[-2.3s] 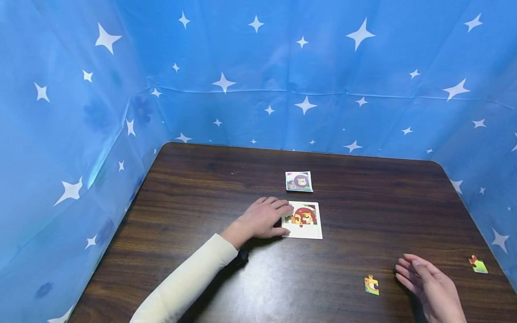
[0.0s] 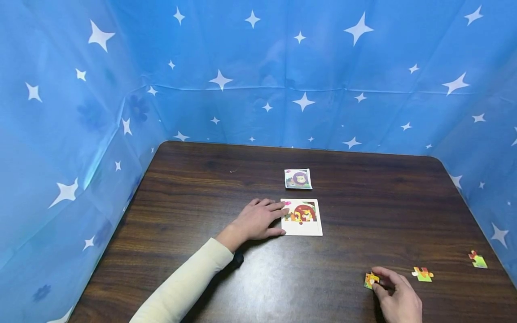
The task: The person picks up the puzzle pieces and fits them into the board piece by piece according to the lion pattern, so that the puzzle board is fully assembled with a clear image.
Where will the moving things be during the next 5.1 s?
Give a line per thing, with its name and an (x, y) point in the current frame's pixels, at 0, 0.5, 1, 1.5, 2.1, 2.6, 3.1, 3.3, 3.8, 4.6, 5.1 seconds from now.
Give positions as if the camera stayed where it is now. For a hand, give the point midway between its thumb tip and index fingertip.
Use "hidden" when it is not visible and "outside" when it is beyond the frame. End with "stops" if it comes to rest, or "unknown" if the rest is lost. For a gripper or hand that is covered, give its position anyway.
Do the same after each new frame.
yellow-orange puzzle piece with lion cub body: (372, 281) (382, 265) (376, 224) (343, 212) (297, 219) (291, 223) stops
right hand: (360, 269) (369, 250) (366, 212) (335, 202) (292, 209) (284, 213) (285, 215) (284, 215) (285, 214) stops

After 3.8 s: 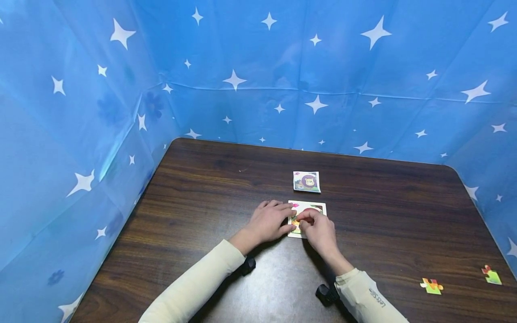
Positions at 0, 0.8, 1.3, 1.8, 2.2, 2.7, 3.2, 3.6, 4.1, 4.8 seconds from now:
right hand: (291, 216) (293, 215) (294, 214) (295, 214) (311, 206) (364, 208) (408, 230) (431, 248) (431, 268) (415, 273)

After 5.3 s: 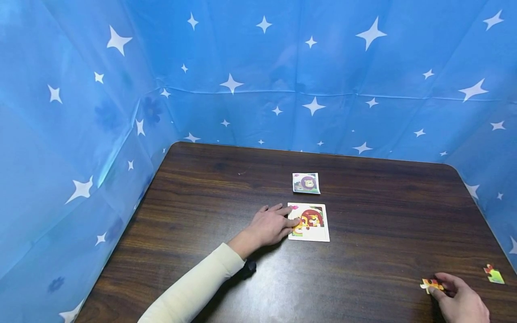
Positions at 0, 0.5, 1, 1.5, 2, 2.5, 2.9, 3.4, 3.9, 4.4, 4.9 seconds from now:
orange and green puzzle piece with side tabs: (432, 285) (433, 284) (438, 272) (430, 256) (401, 239) (362, 229) (340, 222) (321, 223) (310, 227) stops
right hand: (418, 275) (421, 271) (427, 256) (421, 242) (392, 230) (357, 221) (336, 213) (319, 214) (307, 218) (304, 221) (304, 222)

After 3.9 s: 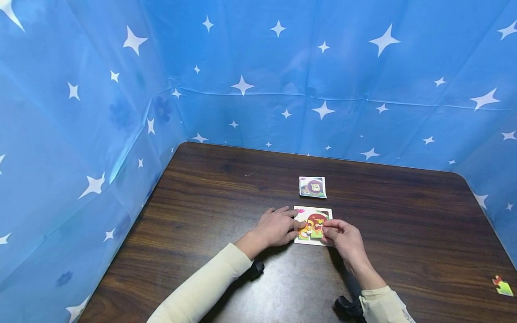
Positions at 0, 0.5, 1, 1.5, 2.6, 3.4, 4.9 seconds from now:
left hand: (294, 224) (297, 225) (297, 224) (295, 231) (293, 235) (298, 236) (306, 233)
right hand: (313, 222) (310, 224) (309, 225) (310, 226) (324, 218) (346, 211) (355, 210)

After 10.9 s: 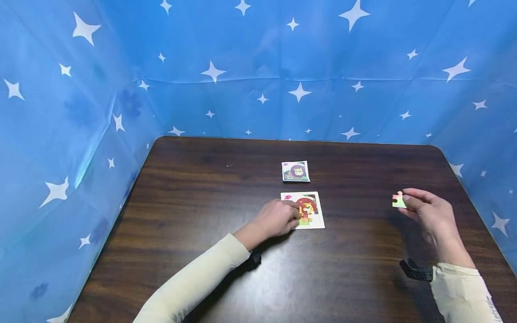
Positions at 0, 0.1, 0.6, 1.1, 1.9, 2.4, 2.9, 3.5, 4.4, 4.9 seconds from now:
green corner puzzle piece with red tab: (399, 200) (389, 197) (358, 201) (342, 202) (316, 214) (315, 217) stops
left hand: (290, 217) (290, 217) (289, 217) (288, 218) (288, 218) (288, 218) (289, 217) (300, 220) stops
right hand: (386, 191) (377, 189) (348, 193) (333, 194) (309, 204) (308, 207) stops

